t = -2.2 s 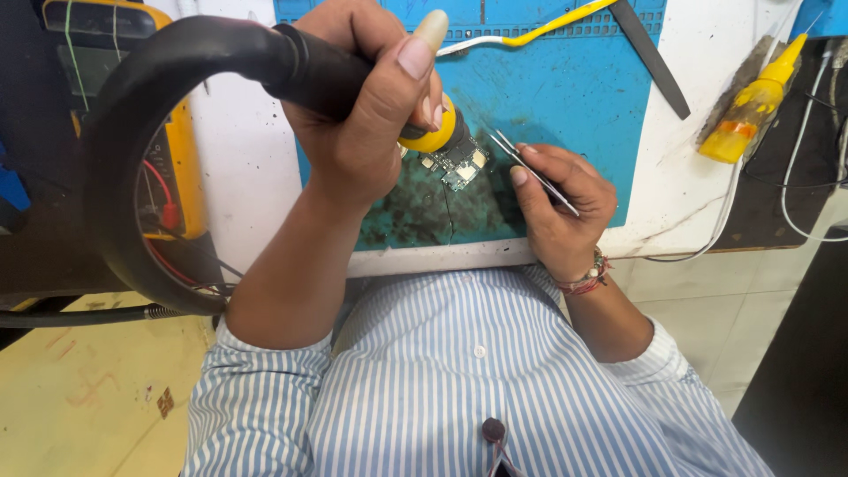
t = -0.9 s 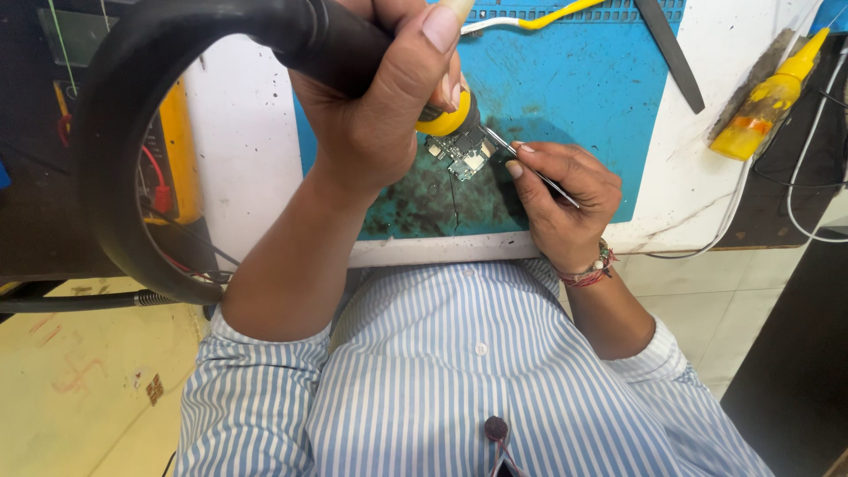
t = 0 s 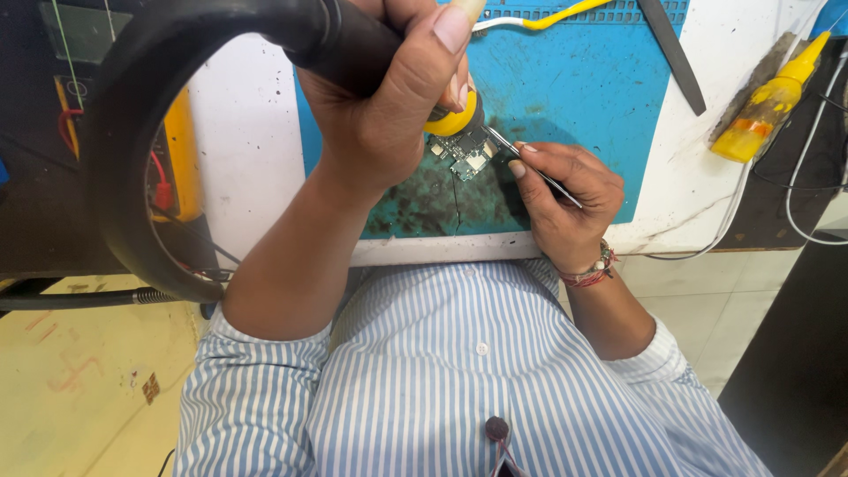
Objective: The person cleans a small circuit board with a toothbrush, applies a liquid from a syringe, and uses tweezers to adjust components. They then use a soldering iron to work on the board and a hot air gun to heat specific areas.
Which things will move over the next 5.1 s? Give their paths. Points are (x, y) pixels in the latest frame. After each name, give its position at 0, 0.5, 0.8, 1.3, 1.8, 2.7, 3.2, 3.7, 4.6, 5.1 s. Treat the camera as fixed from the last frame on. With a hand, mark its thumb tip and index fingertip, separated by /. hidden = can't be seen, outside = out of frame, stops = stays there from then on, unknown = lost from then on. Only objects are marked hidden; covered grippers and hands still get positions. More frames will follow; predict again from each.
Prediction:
black and yellow hot air gun: (363, 53) (364, 53) (365, 53) (366, 54) (368, 55) (375, 55) (374, 59) (375, 61) stops
left hand: (447, 26)/(448, 58) (446, 27)/(442, 66) (445, 27)/(442, 62) (448, 28)/(442, 67) (450, 30)/(445, 69) (454, 31)/(455, 61) (455, 35)/(456, 60) (456, 40)/(459, 58) (459, 51)/(465, 53) (458, 51)/(460, 57)

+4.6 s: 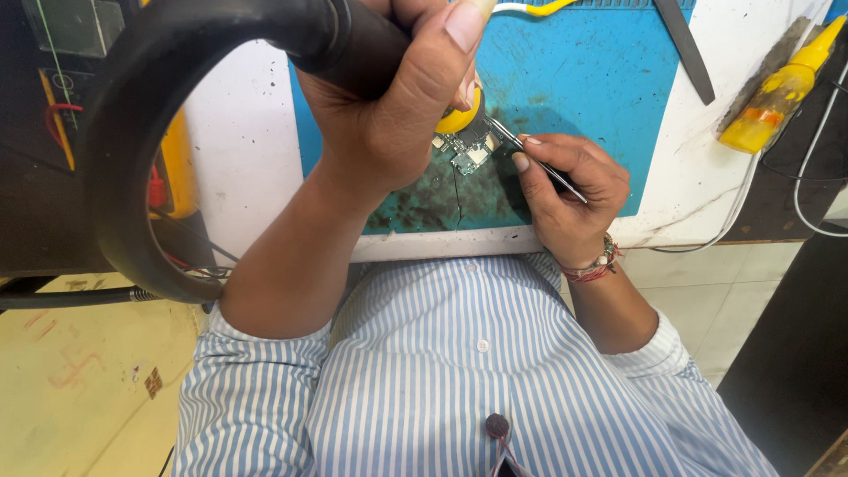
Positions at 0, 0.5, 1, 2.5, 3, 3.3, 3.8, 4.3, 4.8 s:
left hand: (458, 39)/(465, 40) (457, 39)/(459, 45) (459, 38)/(465, 45) (462, 40)/(464, 51) (464, 44)/(462, 55) (463, 43)/(459, 62) (460, 42)/(458, 67) (462, 45)/(466, 61) (463, 42)/(465, 53)

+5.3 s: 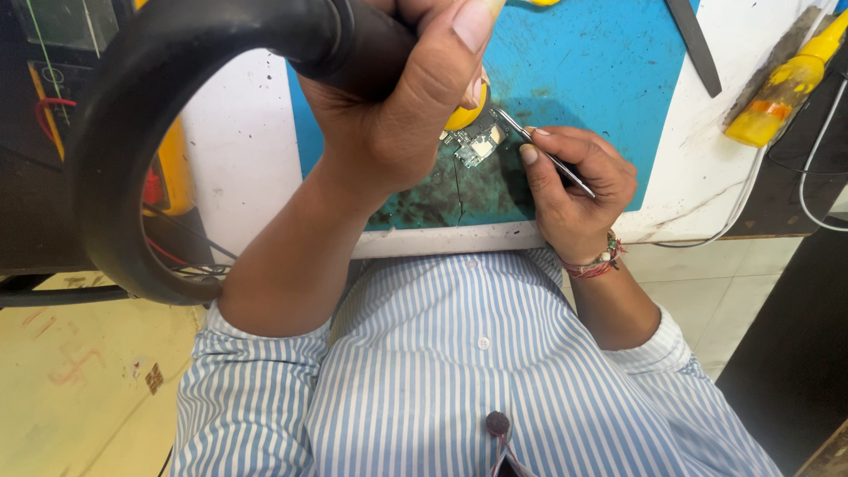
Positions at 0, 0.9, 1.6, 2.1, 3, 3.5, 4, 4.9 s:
left hand: (464, 36)/(467, 58) (465, 32)/(469, 53) (467, 27)/(465, 54) (468, 28)/(461, 64) (462, 44)/(456, 53) (470, 32)/(455, 70) (471, 35)/(453, 68) (470, 41)/(459, 54)

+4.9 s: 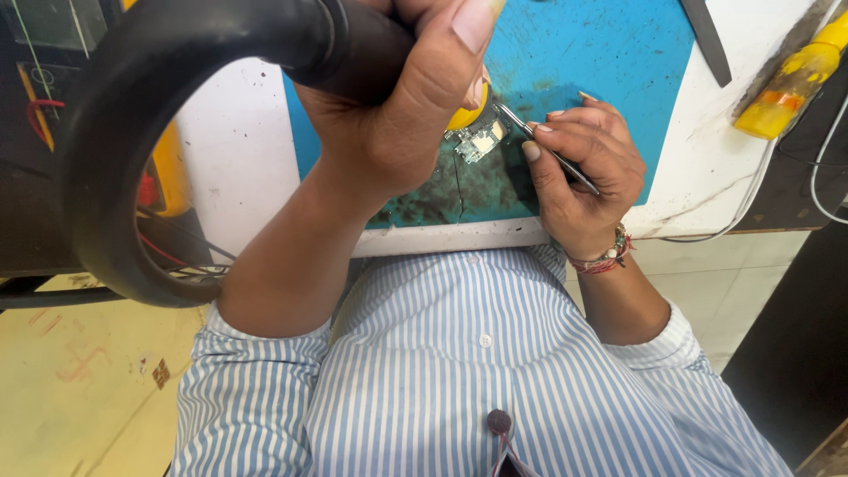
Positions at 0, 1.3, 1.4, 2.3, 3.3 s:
black and yellow hot air gun: (375, 57) (393, 75) (394, 75) (397, 81) (403, 97)
left hand: (467, 33)/(456, 48) (490, 30)/(471, 76) (490, 33)/(470, 79) (492, 33)/(468, 83) (501, 42)/(464, 90)

